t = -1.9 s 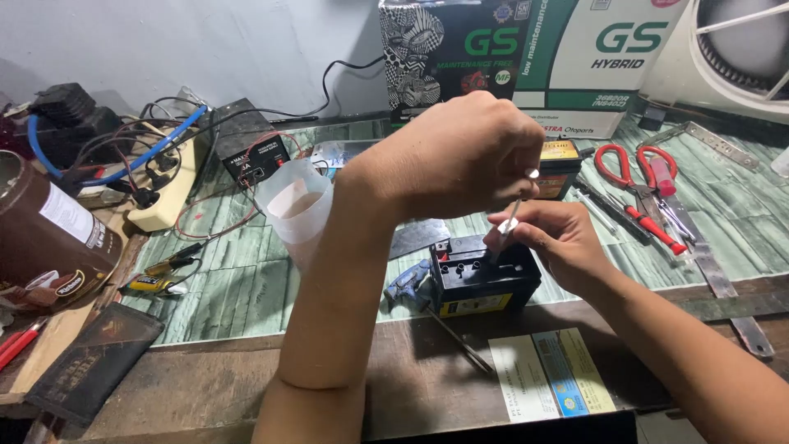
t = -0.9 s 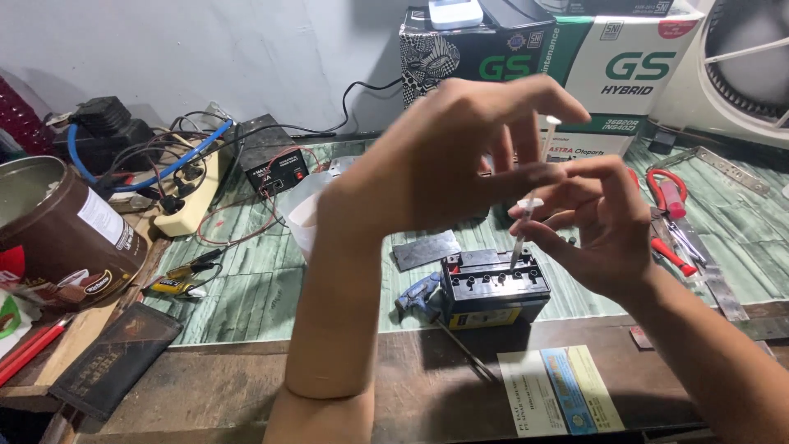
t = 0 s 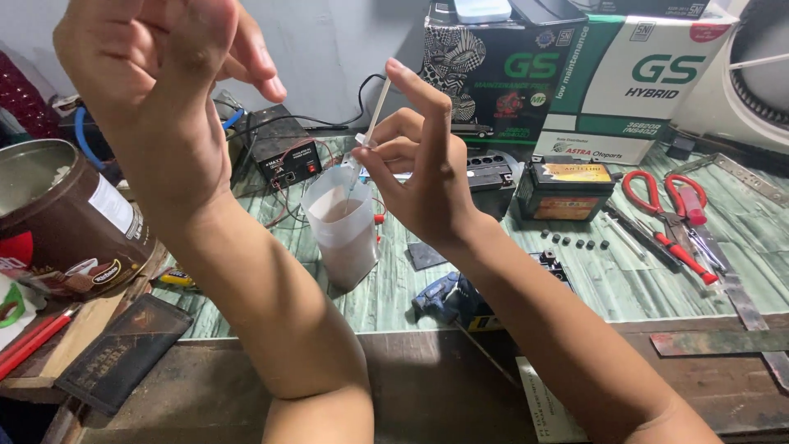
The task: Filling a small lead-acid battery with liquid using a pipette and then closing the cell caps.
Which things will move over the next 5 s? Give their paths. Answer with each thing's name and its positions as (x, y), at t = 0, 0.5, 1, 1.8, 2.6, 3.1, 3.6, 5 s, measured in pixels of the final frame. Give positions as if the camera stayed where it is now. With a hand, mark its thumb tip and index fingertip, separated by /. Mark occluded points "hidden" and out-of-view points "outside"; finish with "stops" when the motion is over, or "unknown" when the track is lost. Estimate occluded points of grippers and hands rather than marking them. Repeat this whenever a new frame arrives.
thin clear plastic syringe: (367, 139) (373, 145) (364, 157) (362, 154) (541, 214) (520, 211) (516, 215) (521, 249)
left hand: outside/(237, 2) outside (385, 114)/(357, 90) (385, 116)/(373, 101) (450, 101)/(440, 81) (474, 116)/(462, 95) (477, 119)/(465, 98) (548, 37)/(509, 62)
right hand: (356, 146)/(399, 73) (363, 152)/(397, 96) (355, 162)/(380, 128) (357, 161)/(380, 165) (545, 214)/(547, 184) (519, 209)/(529, 180) (512, 209)/(523, 183) (519, 255)/(531, 244)

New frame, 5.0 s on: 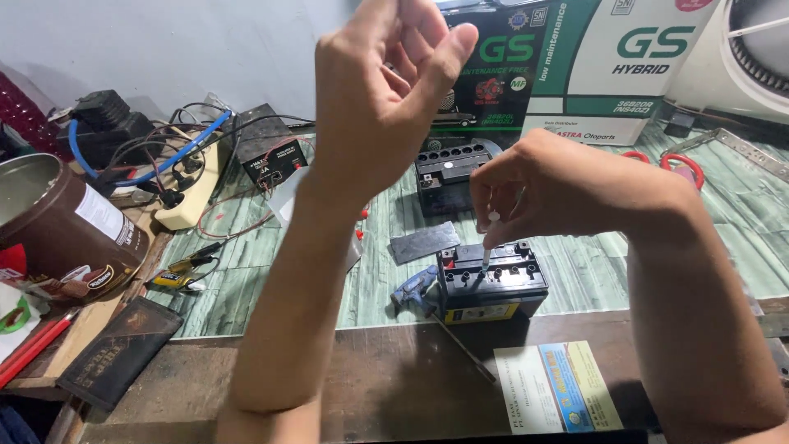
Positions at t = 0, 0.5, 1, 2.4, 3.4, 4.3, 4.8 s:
left hand: (469, 31)/(441, 57) (454, 198)/(475, 197) (466, 221)/(492, 228) (468, 223)/(504, 242) (468, 220)/(505, 237) (472, 222)/(498, 264) (474, 224)/(498, 266)
right hand: (489, 249)/(499, 238) (473, 239)/(497, 231) (485, 238)/(493, 235) (472, 233)/(484, 234) (476, 225)/(493, 224) (484, 217)/(499, 212) (490, 210)/(504, 204)

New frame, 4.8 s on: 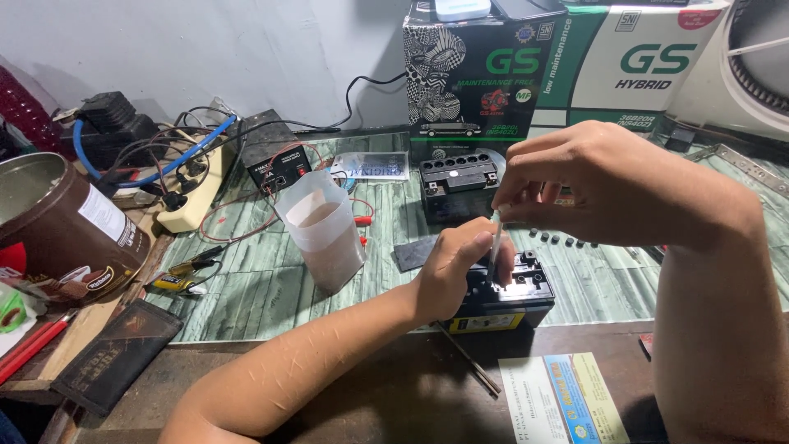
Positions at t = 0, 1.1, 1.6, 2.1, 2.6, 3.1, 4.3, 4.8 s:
left hand: (487, 232)/(508, 275) (485, 235)/(503, 272) (484, 232)/(499, 275) (484, 231)/(494, 276) (485, 235)/(501, 276) (484, 232)/(516, 241) (481, 230)/(507, 266) (481, 224)/(507, 268)
right hand: (503, 218)/(517, 213) (507, 200)/(512, 193) (499, 221)/(506, 210) (502, 221)/(516, 217) (510, 198)/(513, 190) (511, 208)/(515, 189) (500, 208)/(514, 190) (490, 204)/(509, 190)

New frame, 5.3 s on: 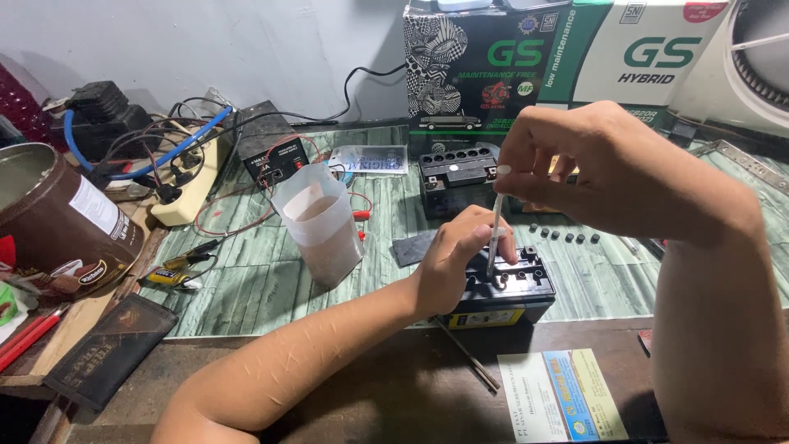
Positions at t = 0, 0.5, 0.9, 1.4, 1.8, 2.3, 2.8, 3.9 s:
thin clear plastic syringe: (496, 227) (497, 230) (497, 228) (498, 230) (495, 230) (492, 226) (529, 134) (327, 156)
left hand: (483, 223)/(511, 265) (484, 225)/(509, 267) (484, 226)/(508, 266) (485, 224)/(507, 269) (478, 217)/(513, 263) (462, 213)/(492, 214) outside/(560, 417) (559, 428)/(594, 442)
right hand: (502, 183)/(521, 179) (500, 205)/(531, 200) (495, 194)/(523, 189) (496, 210)/(535, 202) (486, 237)/(522, 221) (489, 243)/(493, 225) (515, 150)/(543, 82) (328, 155)/(362, 91)

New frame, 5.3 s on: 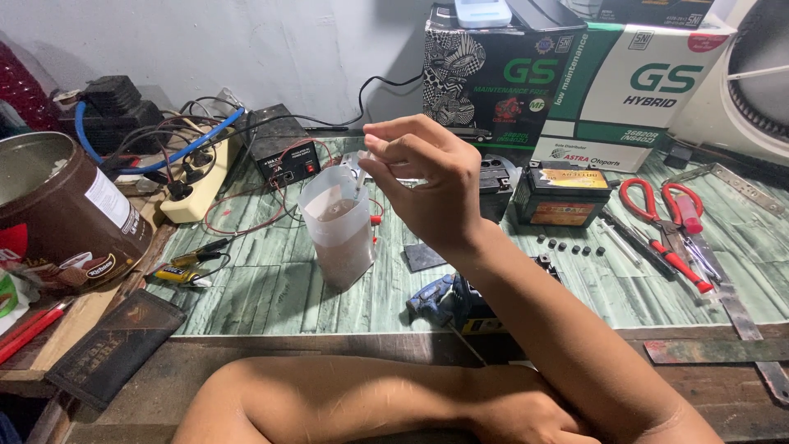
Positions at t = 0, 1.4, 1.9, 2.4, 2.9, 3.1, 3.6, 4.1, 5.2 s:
thin clear plastic syringe: (362, 173) (620, 193) (581, 224) (549, 247) (528, 250) (531, 252) (541, 255) (538, 255) (548, 248)
left hand: (551, 436)/outside outside outside outside/(574, 441) (637, 358)/(600, 359) (607, 242)/(593, 193) (537, 224)/(559, 226) (537, 235)/(555, 235) (558, 203)/(603, 194)
right hand: (362, 155)/(376, 163) (657, 177)/(686, 162) (594, 206)/(615, 185) (555, 241)/(573, 203) (522, 272)/(529, 264) (539, 267)/(551, 266) (524, 281)/(530, 274) (548, 250)/(547, 242) (556, 241)/(543, 237)

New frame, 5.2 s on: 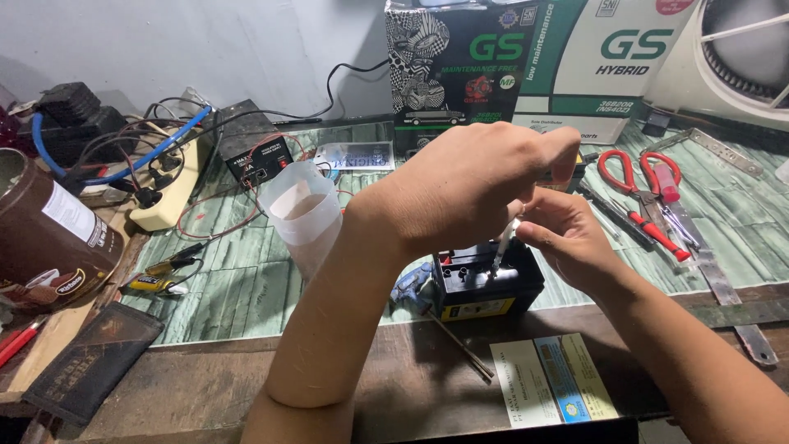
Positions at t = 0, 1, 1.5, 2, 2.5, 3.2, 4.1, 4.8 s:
thin clear plastic syringe: (508, 234) (509, 229) (510, 228) (512, 228) (510, 232) (507, 241) (515, 220) (512, 227)
left hand: (511, 189)/(554, 177) (533, 160)/(568, 140) (531, 152)/(584, 127) (514, 171)/(561, 134) (512, 194)/(518, 187) (502, 220)/(524, 198) (523, 180)/(536, 147) (505, 181)/(493, 188)

